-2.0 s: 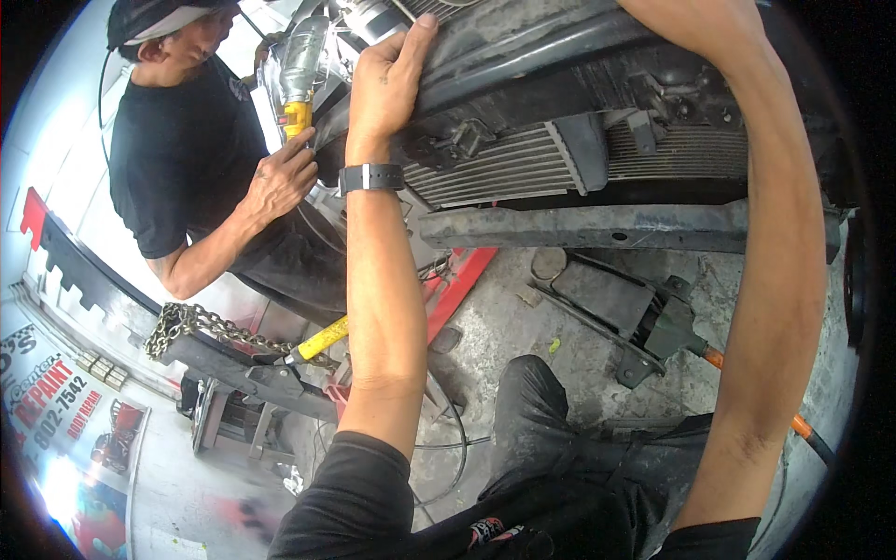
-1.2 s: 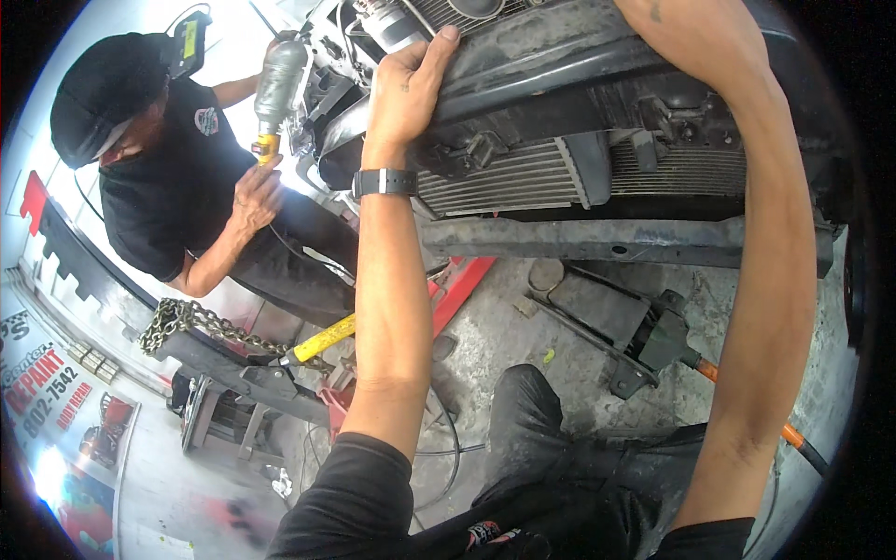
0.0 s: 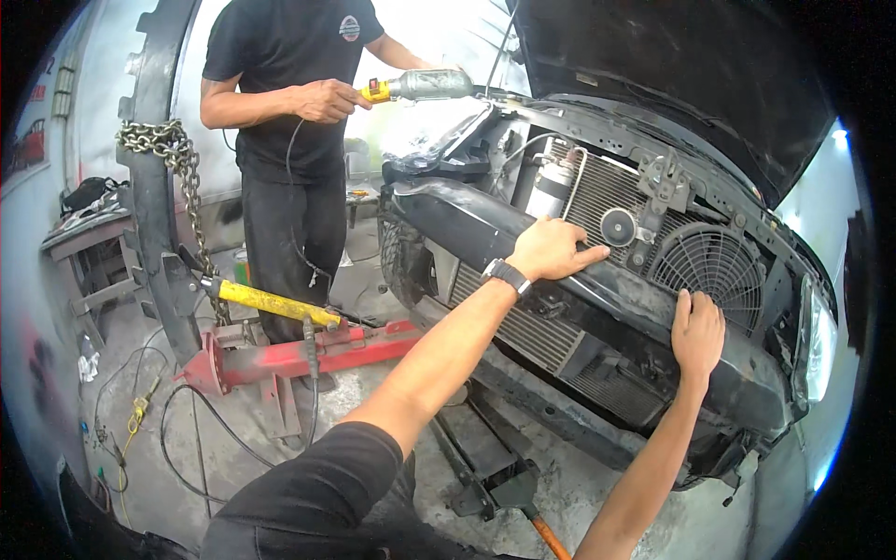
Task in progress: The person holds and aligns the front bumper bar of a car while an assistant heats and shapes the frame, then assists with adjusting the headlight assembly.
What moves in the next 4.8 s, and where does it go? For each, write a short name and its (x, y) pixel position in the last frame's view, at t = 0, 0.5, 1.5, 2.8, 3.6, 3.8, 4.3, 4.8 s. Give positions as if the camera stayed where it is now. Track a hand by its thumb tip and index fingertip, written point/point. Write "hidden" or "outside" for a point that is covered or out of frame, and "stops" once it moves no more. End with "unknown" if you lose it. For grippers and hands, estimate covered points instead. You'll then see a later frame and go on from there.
work light with yellow handle: (412, 85) (412, 85) (412, 85) (412, 85) (412, 85) (412, 85) (412, 85) (546, 201)
left hand: (605, 252)/(570, 251) (605, 253)/(576, 248) (605, 253)/(579, 249) (598, 246)/(567, 244) (605, 253)/(574, 249) (601, 252)/(576, 248) (602, 252)/(580, 244) (557, 213)/(531, 178)

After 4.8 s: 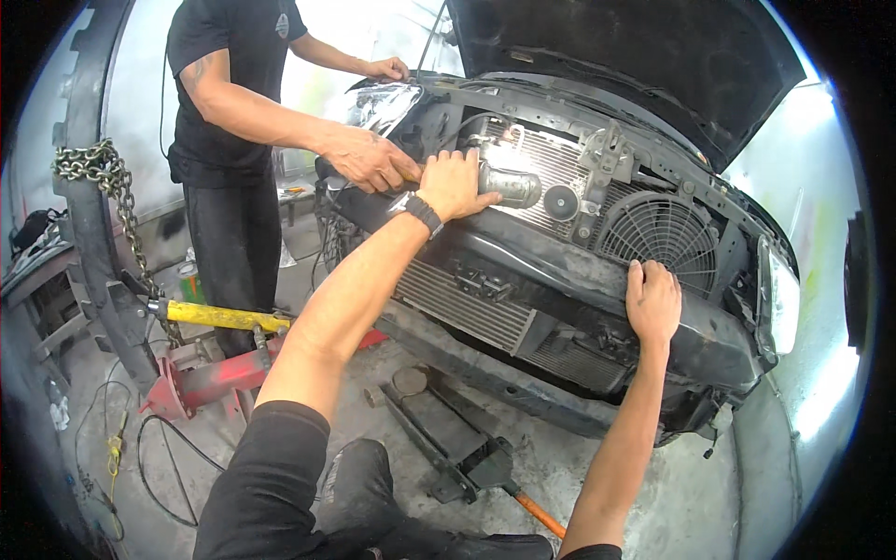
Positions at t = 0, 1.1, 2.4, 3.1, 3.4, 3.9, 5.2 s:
left hand: (496, 193)/(468, 160) (523, 191)/(481, 181) (512, 191)/(489, 163) (542, 219)/(509, 212) (536, 217)/(510, 212) stops

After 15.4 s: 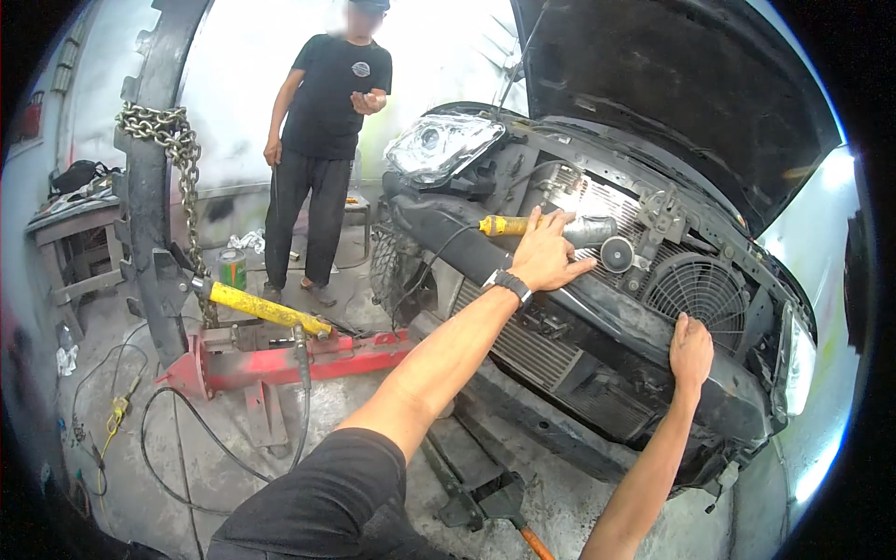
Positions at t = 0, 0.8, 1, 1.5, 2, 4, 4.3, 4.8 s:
right hand: (685, 313)/(683, 330) (685, 312)/(685, 330) (685, 312)/(685, 330) (685, 312)/(684, 329) (686, 313)/(686, 326) (699, 323)/(702, 309) (692, 314)/(694, 322) (685, 311)/(684, 327)

